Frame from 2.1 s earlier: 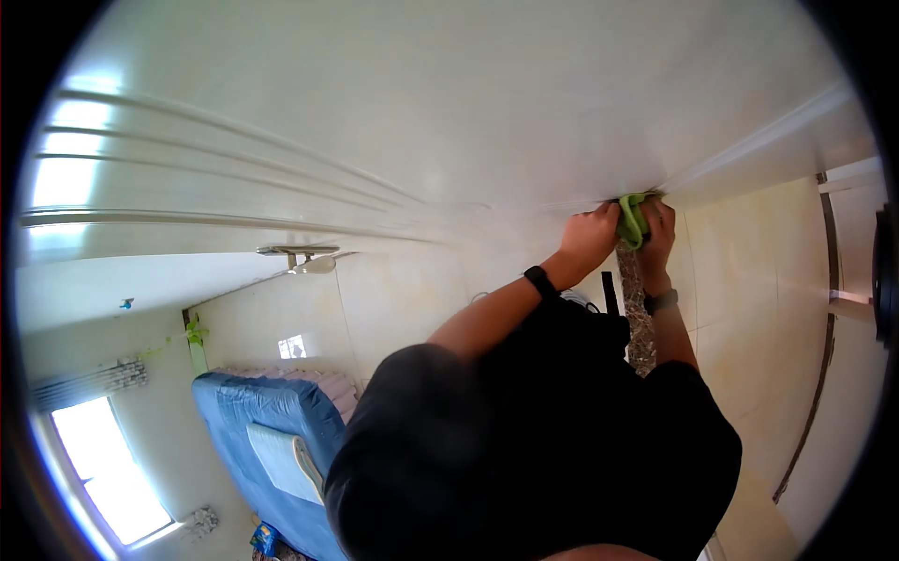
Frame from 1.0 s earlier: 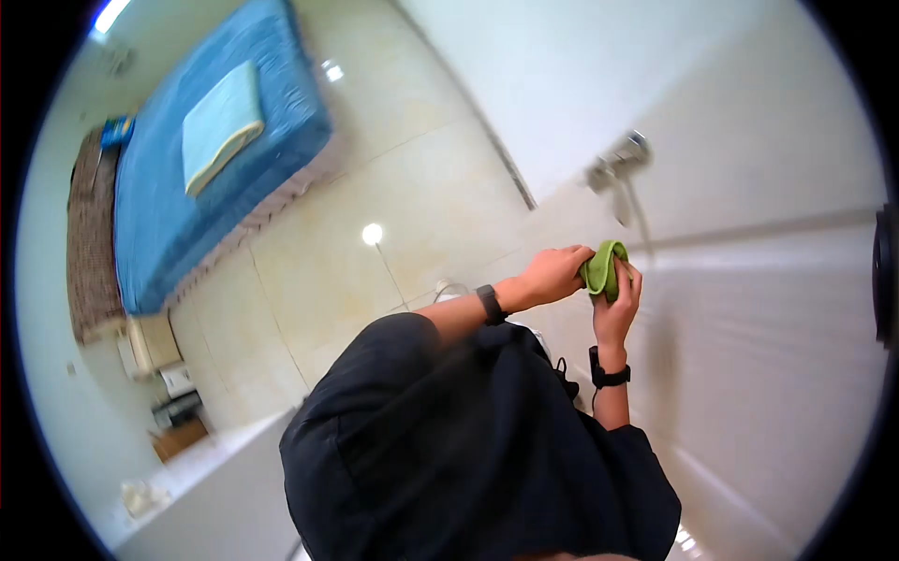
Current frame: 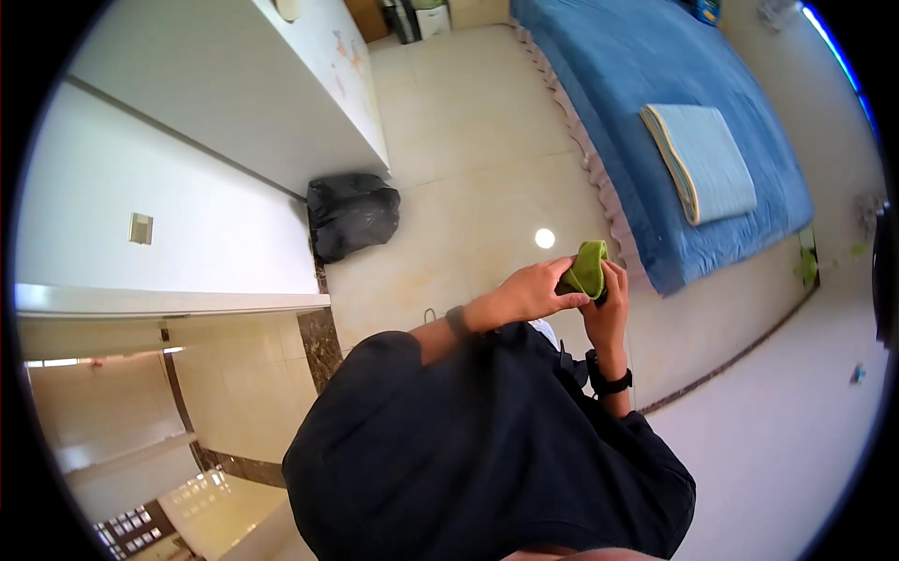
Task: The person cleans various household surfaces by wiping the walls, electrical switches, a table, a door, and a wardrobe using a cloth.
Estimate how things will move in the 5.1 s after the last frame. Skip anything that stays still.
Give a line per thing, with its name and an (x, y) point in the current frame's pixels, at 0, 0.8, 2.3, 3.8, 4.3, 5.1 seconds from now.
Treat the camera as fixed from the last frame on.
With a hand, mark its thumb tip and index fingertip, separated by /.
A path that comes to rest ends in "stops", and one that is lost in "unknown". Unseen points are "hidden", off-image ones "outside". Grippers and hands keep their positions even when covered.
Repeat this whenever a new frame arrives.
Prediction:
green cleaning cloth: (586, 271) (342, 113) (240, 24) (219, 46) (259, 47) (262, 23)
left hand: (586, 302)/(579, 261) (345, 118)/(344, 112) (236, 34)/(223, 26) (220, 52)/(212, 49) (258, 56)/(250, 45) (262, 28)/(252, 18)
right hand: (586, 290)/(599, 259) (355, 126)/(338, 106) (248, 34)/(243, 28) (225, 53)/(217, 47) (263, 55)/(257, 50) (267, 32)/(262, 19)

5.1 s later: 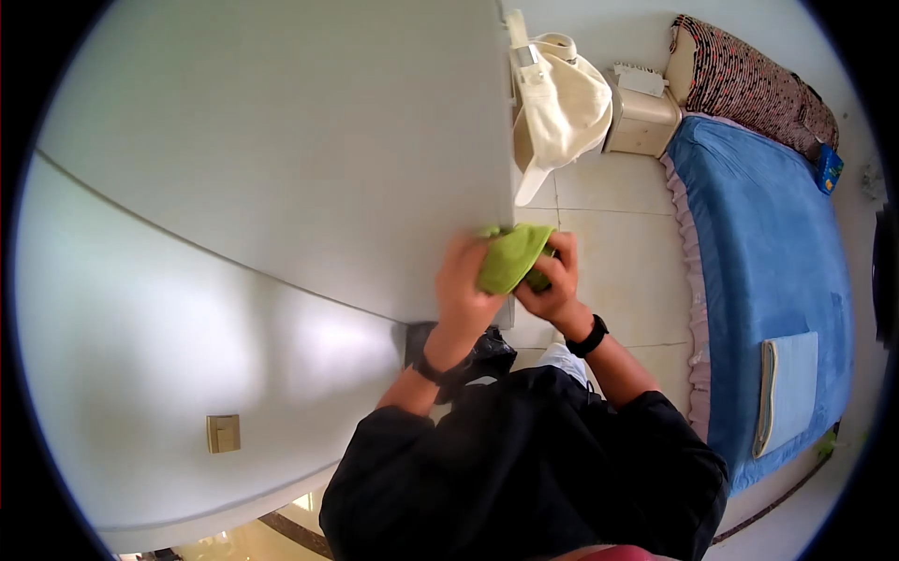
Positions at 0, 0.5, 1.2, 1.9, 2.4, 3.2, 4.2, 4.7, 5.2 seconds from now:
green cleaning cloth: (514, 257) (531, 272) (641, 165) (564, 51) (515, 73) (514, 46) (506, 42) (498, 16) (499, 15)
left hand: (510, 267)/(496, 236) (535, 282)/(524, 273) (642, 178)/(637, 154) (567, 65)/(551, 51) (518, 82)/(511, 74) (517, 58)/(513, 54) (513, 47)/(501, 34) (507, 25)/(499, 11) (505, 27)/(498, 13)
right hand: (510, 270)/(519, 254) (550, 285)/(539, 265) (642, 182)/(643, 161) (583, 64)/(577, 46) (532, 76)/(520, 68) (527, 47)/(520, 38) (513, 54)/(501, 41) (504, 20)/(500, 12) (507, 17)/(506, 9)

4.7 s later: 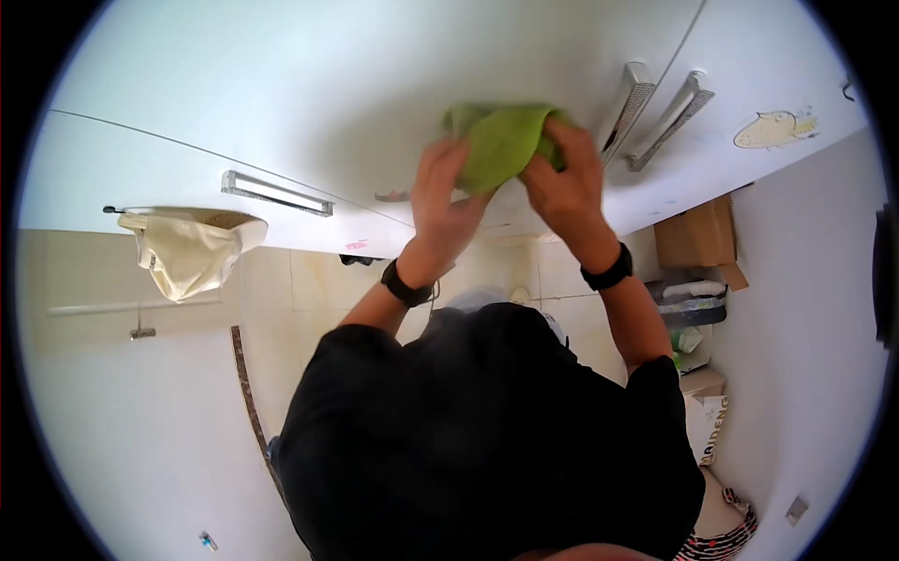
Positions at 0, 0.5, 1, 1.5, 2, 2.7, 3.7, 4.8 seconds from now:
green cleaning cloth: (501, 143) (370, 148) (446, 188) (534, 175) (364, 177) (411, 204) (769, 148) (811, 141)
left hand: (496, 172)/(469, 138) (385, 167)/(347, 145) (455, 204)/(432, 183) (505, 188)/(510, 163) (367, 190)/(346, 171) (414, 226)/(404, 202) (757, 175)/(780, 141) (811, 167)/(820, 133)
right hand: (524, 162)/(517, 145) (404, 165)/(376, 156) (468, 198)/(453, 180) (524, 185)/(536, 169) (375, 184)/(358, 168) (424, 218)/(422, 200) (756, 162)/(780, 144) (798, 134)/(810, 124)

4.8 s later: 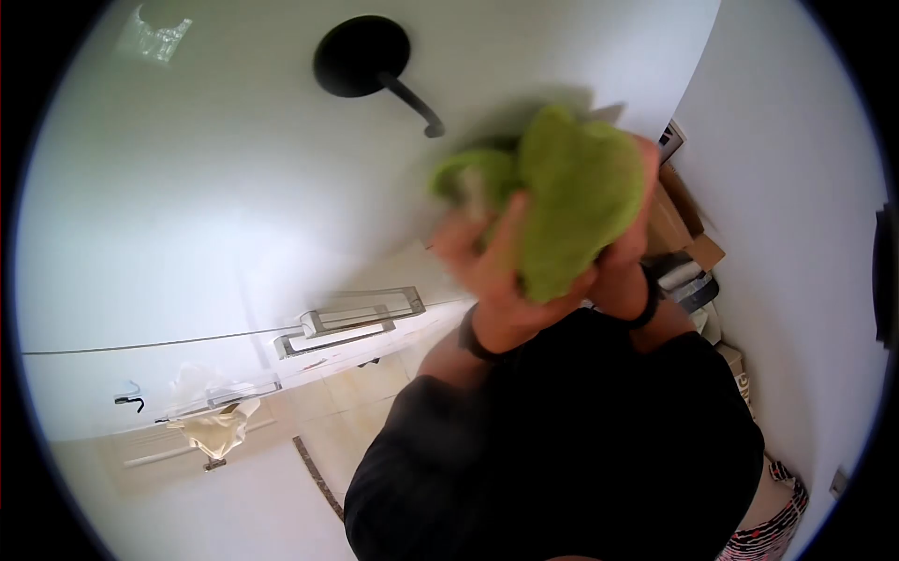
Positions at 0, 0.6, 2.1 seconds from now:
green cleaning cloth: (562, 194) (545, 244) (560, 358)
left hand: (589, 234)/(546, 186) (546, 279)/(528, 237) (559, 370)/(555, 357)
right hand: (535, 198)/(552, 156) (518, 255)/(523, 222) (567, 375)/(569, 360)

